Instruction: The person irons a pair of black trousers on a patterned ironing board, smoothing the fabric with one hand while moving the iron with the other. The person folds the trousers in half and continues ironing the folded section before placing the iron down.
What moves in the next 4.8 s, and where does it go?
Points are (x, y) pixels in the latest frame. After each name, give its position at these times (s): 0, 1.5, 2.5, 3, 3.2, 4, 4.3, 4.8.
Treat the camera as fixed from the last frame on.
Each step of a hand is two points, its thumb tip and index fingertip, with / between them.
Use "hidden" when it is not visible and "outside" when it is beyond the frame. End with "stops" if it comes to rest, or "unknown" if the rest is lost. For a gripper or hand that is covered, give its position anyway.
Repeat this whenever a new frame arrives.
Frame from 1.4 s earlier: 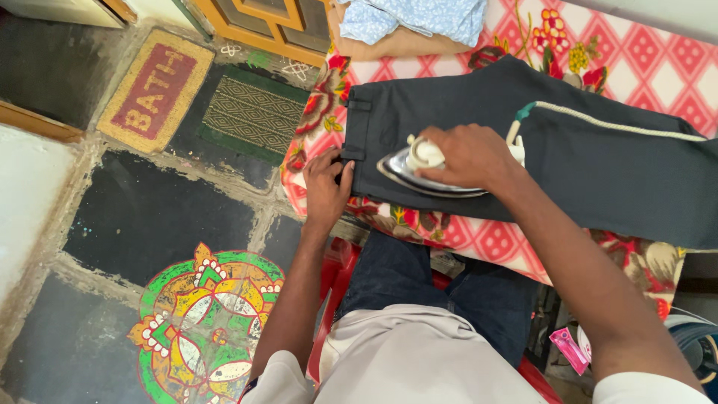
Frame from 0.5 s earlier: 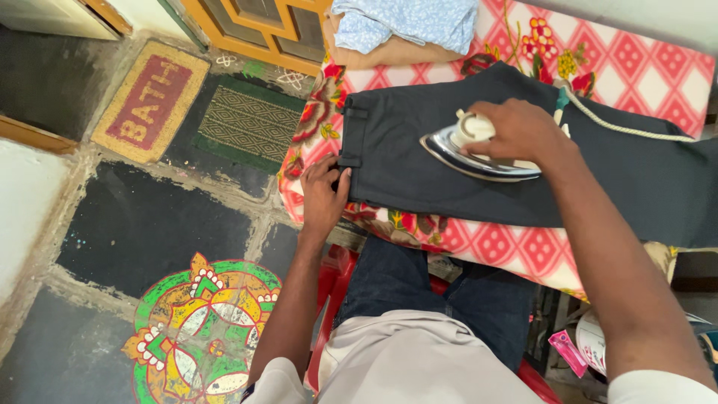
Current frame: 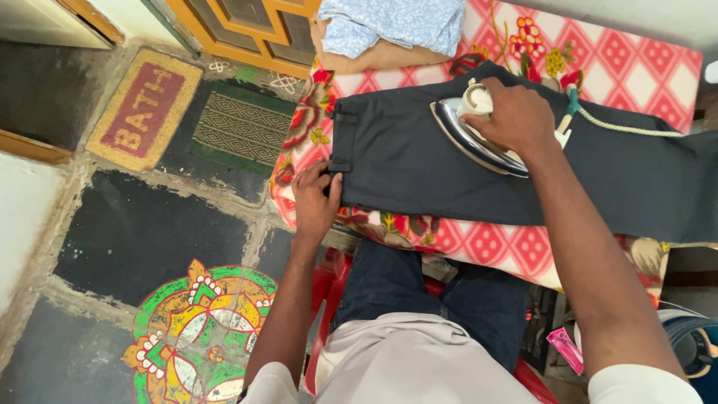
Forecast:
cream and chrome electric iron: (488, 132) (513, 157) (551, 134) (569, 168) (561, 186) (419, 186) (413, 183) (532, 199)
right hand: (463, 121)/(484, 90) (500, 164)/(505, 131) (532, 105)/(573, 91) (548, 165)/(570, 137) (541, 197)/(555, 165) (391, 197)/(410, 166) (388, 169)/(401, 163) (518, 193)/(522, 182)

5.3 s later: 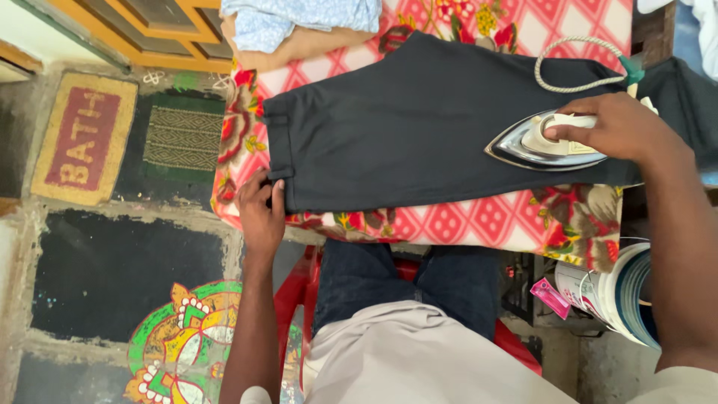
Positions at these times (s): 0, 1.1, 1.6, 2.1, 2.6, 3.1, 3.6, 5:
black trousers: (449, 123) (449, 123) (449, 123) (449, 123) (486, 122) (463, 59) (365, 150) (447, 139)
cream and chrome electric iron: (555, 140) (522, 143) (603, 37) outside outside stops
left hand: (281, 184)/(278, 185) (288, 178)/(274, 171) (300, 143)/(268, 127) (303, 142)/(264, 117) (311, 140)/(304, 134) outside (137, 150)/(119, 133) outside
right hand: (550, 134)/(565, 118) (505, 142)/(514, 112) (589, 35)/(608, 15) outside (589, 73)/(606, 64) (536, 197)/(526, 181) (553, 170)/(595, 154) (624, 127)/(594, 123)

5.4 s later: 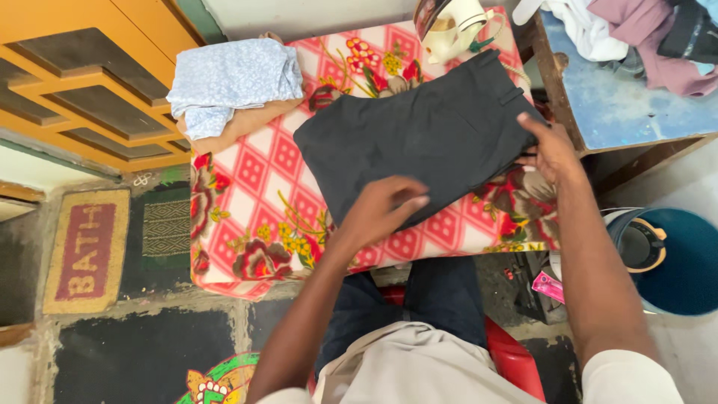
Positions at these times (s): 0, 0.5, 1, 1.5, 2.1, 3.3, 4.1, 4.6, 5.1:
black trousers: (421, 137) (420, 148) (417, 143) (406, 139) (378, 158) stops
cream and chrome electric iron: (451, 25) (451, 25) (451, 25) (451, 25) (451, 25) (451, 25) (451, 25) (451, 25) (439, 1)
left hand: (421, 199)/(418, 188) (347, 216)/(322, 198) (350, 207)/(322, 176) (298, 174)/(273, 145) (338, 152)/(335, 131) (403, 217)/(403, 188) (413, 204)/(407, 180) (472, 166)/(462, 125) (471, 159)/(462, 120)
right hand: (527, 115)/(521, 117) (523, 127)/(544, 119) (516, 125)/(527, 121) (519, 131)/(533, 108) (373, 172)/(367, 141) (465, 100)/(464, 96) (478, 137)/(497, 101) (510, 108)/(519, 87) outside

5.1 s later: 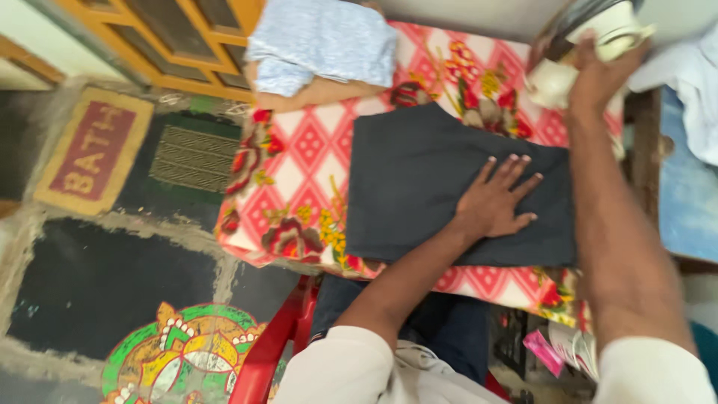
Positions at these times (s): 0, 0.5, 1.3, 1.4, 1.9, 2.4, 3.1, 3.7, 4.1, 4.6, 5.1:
cream and chrome electric iron: (583, 50) (421, 174) (395, 195) (392, 203) (402, 217) (385, 180) (379, 184) (397, 207) (402, 164) (406, 156) (399, 161)
left hand: (533, 218)/(539, 174) (493, 345)/(502, 339) (355, 128)/(349, 119) (354, 127)/(349, 119) (349, 119)/(345, 117) (345, 116)/(345, 115) (348, 120)/(348, 116) (347, 121)/(346, 119) (347, 121)/(346, 119) (352, 129)/(343, 115) (350, 133)/(337, 125)
right hand: (589, 34)/(645, 16) (417, 174)/(419, 136) (382, 208)/(401, 175) (386, 222)/(399, 185) (407, 235)/(408, 208) (373, 177)/(401, 163) (370, 194)/(384, 169) (392, 212)/(413, 189) (391, 157)/(420, 143) (393, 127)/(420, 126) (385, 118)/(404, 109)

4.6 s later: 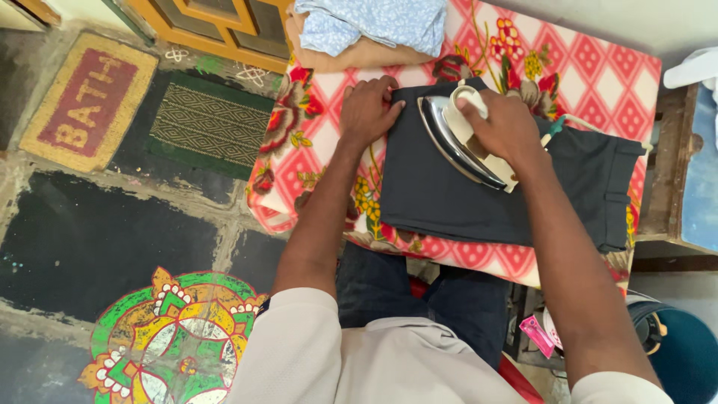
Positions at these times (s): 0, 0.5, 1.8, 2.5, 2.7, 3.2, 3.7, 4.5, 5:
cream and chrome electric iron: (466, 135) (458, 139) (483, 180) (473, 143) (481, 175) (484, 159) (497, 160) (476, 186) (442, 196)
left hand: (402, 104)/(394, 88) (397, 108)/(386, 98) (397, 108)/(385, 111) (397, 110)/(393, 107) (397, 108)/(403, 100) stops
right hand: (455, 104)/(477, 108) (449, 94)/(464, 89) (474, 137)/(475, 127) (468, 97)/(476, 92) (473, 131)/(473, 133) (479, 119)/(483, 109) (494, 115)/(500, 115) (465, 165)/(462, 146) (415, 187)/(422, 174)

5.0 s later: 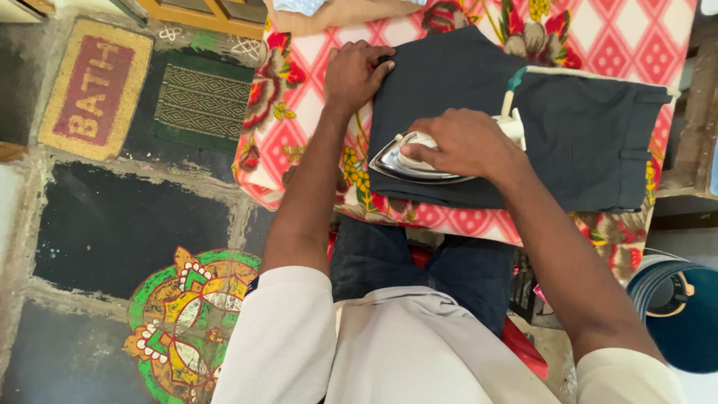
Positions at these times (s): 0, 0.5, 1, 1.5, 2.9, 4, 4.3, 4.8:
cream and chrome electric iron: (438, 155) (471, 170) (501, 161) (511, 155) (512, 146) (460, 136) (479, 134) (424, 111)
left hand: (392, 63)/(390, 51) (393, 63)/(390, 52) (389, 64)/(383, 44) (424, 146)/(419, 112) (386, 160)/(376, 153) (384, 163)/(368, 165) (380, 165)/(366, 166) (377, 166)/(365, 167)
right hand: (407, 147)/(415, 133) (449, 183)/(448, 165) (483, 127)/(499, 123) (506, 122)/(516, 106) (502, 143)/(527, 118) (453, 110)/(470, 116) (476, 102)/(496, 117) (414, 74)/(441, 90)

